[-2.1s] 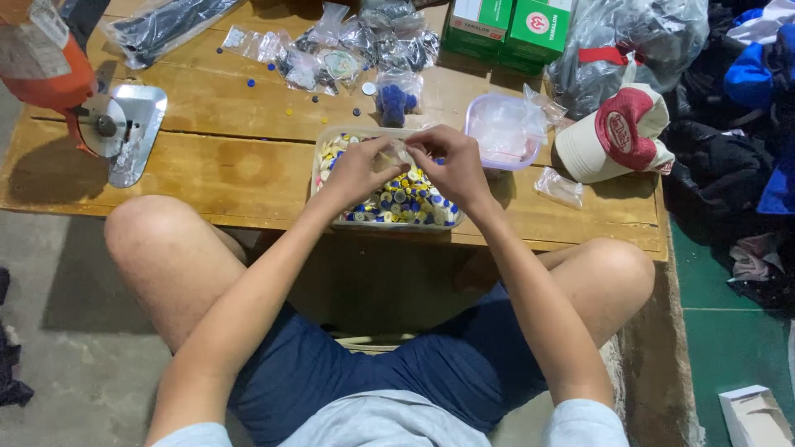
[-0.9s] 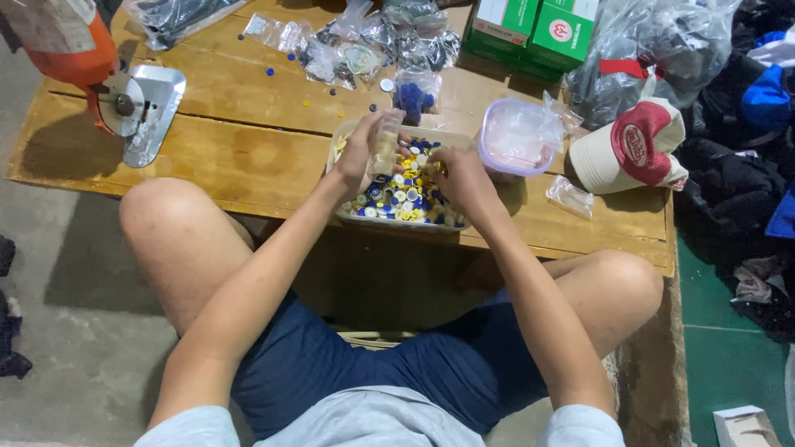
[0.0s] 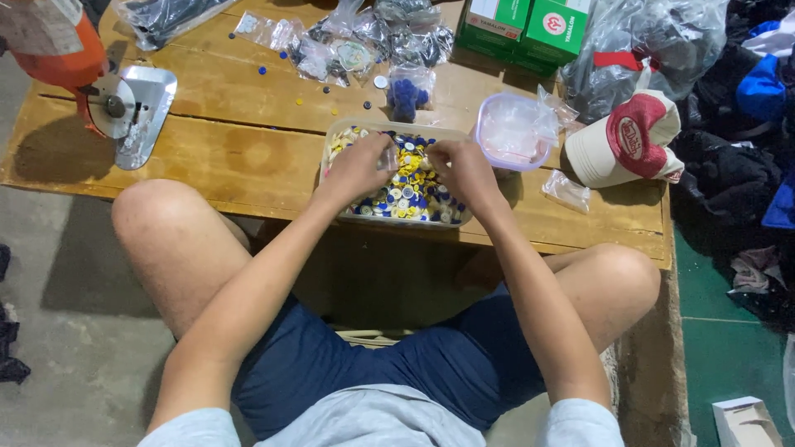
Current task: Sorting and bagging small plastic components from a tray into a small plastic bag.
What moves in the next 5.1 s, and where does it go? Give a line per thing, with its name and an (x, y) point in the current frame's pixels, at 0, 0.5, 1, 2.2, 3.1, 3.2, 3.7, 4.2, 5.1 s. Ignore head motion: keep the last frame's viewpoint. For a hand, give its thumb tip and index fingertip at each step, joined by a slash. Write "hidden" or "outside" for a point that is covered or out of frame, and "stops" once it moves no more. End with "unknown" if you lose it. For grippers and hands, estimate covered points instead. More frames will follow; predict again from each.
small clear zip bag of cream buttons: (388, 158) (385, 156) (388, 157) (391, 146) (381, 140) (384, 151) (387, 157) (390, 181) (402, 183)
left hand: (394, 174)/(392, 155) (383, 159)/(390, 149) (390, 164)/(397, 148) (409, 151)/(409, 123) (395, 142)/(385, 138) (396, 164)/(387, 150) (392, 165)/(392, 154) (394, 190)/(398, 172) (406, 195)/(413, 178)
right hand: (431, 158)/(425, 152) (440, 152)/(427, 145) (423, 170)/(428, 161) (419, 147)/(421, 136) (421, 176)/(423, 165) (414, 185)/(414, 178) (422, 173)/(419, 156) (410, 196)/(406, 196) (424, 182)/(419, 177)

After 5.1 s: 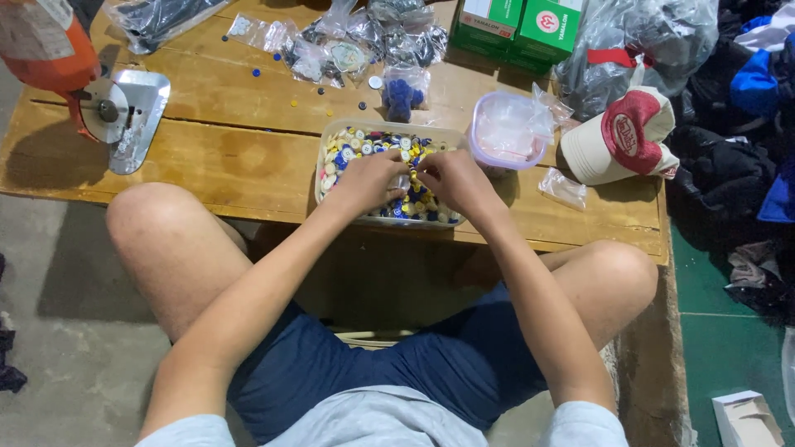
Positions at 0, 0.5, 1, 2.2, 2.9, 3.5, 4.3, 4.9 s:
small clear zip bag of cream buttons: (399, 181) (386, 167) (386, 165) (393, 139) (397, 161) (394, 159) (400, 152) (402, 154)
left hand: (402, 194)/(410, 176) (396, 175)/(396, 166) (404, 179)/(405, 170) (412, 134)/(398, 130) (413, 180)/(411, 160) (421, 182)/(413, 153) (418, 170)/(415, 148) (418, 170)/(418, 152)
right hand: (420, 180)/(416, 175) (413, 207)/(407, 206) (409, 180)/(405, 173) (423, 138)/(417, 137) (411, 154)/(402, 139) (398, 163)/(402, 154) (414, 147)/(421, 132) (414, 148)/(413, 139)

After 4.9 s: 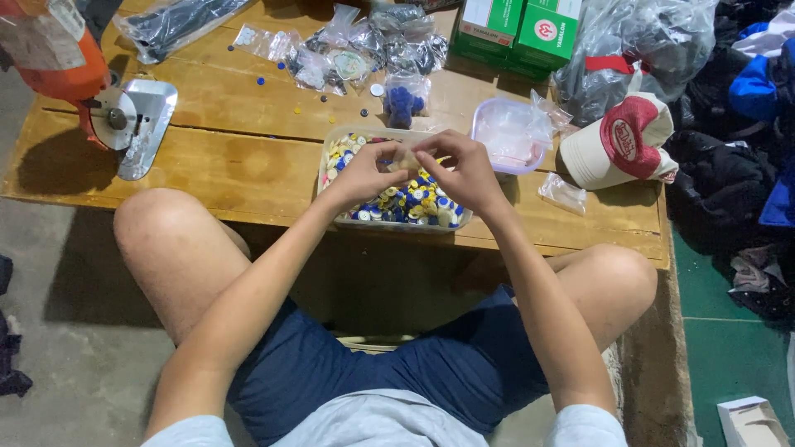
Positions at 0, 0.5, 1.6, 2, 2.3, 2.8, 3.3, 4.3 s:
small clear zip bag of cream buttons: (402, 160) (429, 90) (399, 104) stops
small clear zip bag: hidden hidden hidden (503, 125) (443, 123) (423, 129) (421, 138) (398, 160)
left hand: (418, 175)/(418, 158) (405, 157)/(395, 152) (393, 177)/(392, 163) (402, 163)/(396, 152) (418, 146)/(411, 120) (400, 133)/(390, 128) (400, 130)/(399, 128) (408, 131)/(423, 149)
right hand: (414, 154)/(412, 145) (440, 81)/(445, 77) (487, 132)/(496, 122) (497, 120)/(498, 121) (471, 109)/(461, 112) (466, 120)/(455, 119) (443, 118)/(443, 118) (400, 167)/(405, 163)

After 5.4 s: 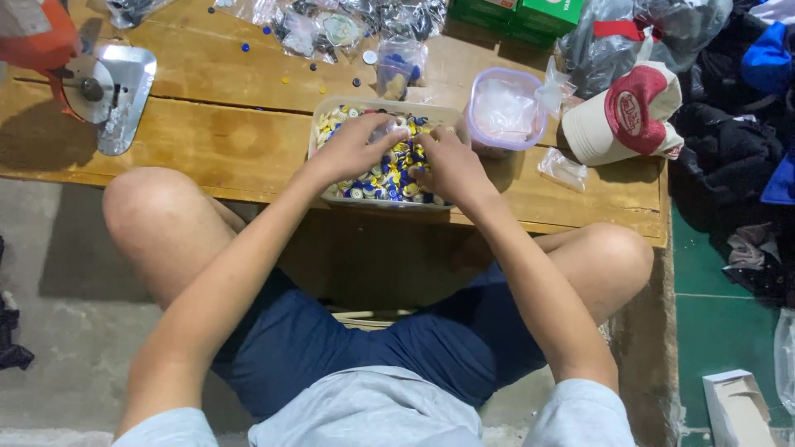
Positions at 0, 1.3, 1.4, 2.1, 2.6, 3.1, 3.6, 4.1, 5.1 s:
small clear zip bag: (390, 130) (399, 70) (398, 70) (404, 80) (402, 107) (411, 107) (410, 102) (408, 98) (422, 78)
left hand: (403, 128)/(400, 123) (414, 61)/(414, 60) (412, 59)/(412, 57) (417, 69)/(424, 74) (415, 125)/(418, 88) (422, 124)/(424, 92) (425, 121)/(426, 87) (426, 115)/(426, 81) (408, 45)/(421, 71)
right hand: (416, 176)/(416, 145) (429, 134)/(432, 108) (425, 141)/(428, 119) (443, 148)/(432, 121) (438, 123)/(435, 113) (432, 103)/(438, 89) (425, 102)/(433, 88) (430, 99)/(433, 82) (444, 69)/(442, 67)

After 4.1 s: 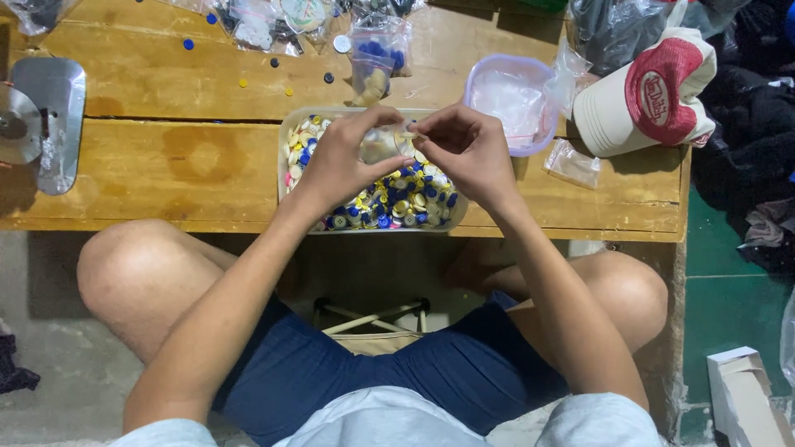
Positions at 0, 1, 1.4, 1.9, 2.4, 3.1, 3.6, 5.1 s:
small clear zip bag: (385, 144) (399, 127) (398, 96) (402, 100) (411, 127) (371, 125) (377, 131) (377, 140)
left hand: (409, 162)/(406, 121) (378, 92)/(398, 105) (368, 109)/(368, 81) (372, 105)/(376, 87) (409, 173)/(423, 104) (396, 125)/(393, 107) (400, 139)/(402, 118) (403, 147)/(401, 132)
right hand: (412, 145)/(414, 124) (426, 118)/(424, 115) (434, 118)/(416, 109) (436, 124)/(411, 108) (423, 134)/(397, 127) (430, 159)/(421, 147) (411, 142)/(407, 128) (418, 128)/(409, 123)

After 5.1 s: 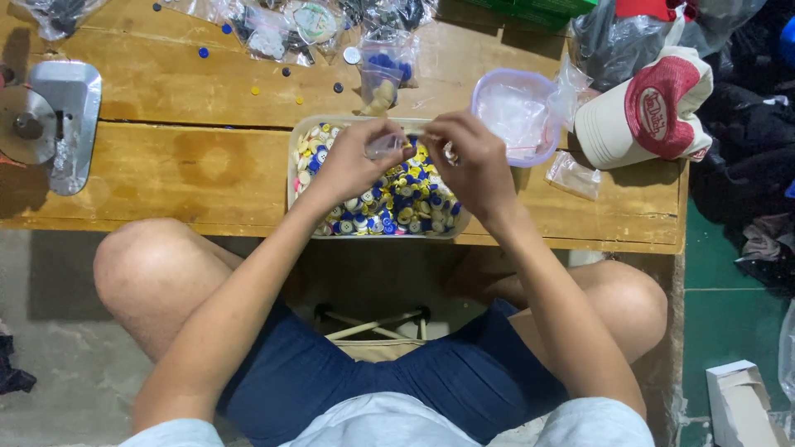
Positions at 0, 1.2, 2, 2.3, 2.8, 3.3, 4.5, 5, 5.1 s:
small clear zip bag: (385, 147) (370, 149) (367, 157) (365, 145) (357, 158) (373, 143) (382, 149) (377, 144) (375, 146)
left hand: (410, 153)/(409, 140) (390, 168)/(380, 147) (385, 170)/(391, 158) (385, 171)/(391, 142) (374, 174)/(377, 163) (405, 153)/(410, 129) (415, 153)/(408, 157) (405, 150)/(410, 145) (407, 152)/(409, 142)
right hand: (426, 135)/(417, 131) (408, 193)/(405, 187) (395, 175)/(391, 162) (407, 156)/(410, 142) (404, 161)/(402, 140) (406, 147)/(405, 130) (439, 207)/(431, 201) (419, 161)/(408, 141) (417, 163)/(406, 143)

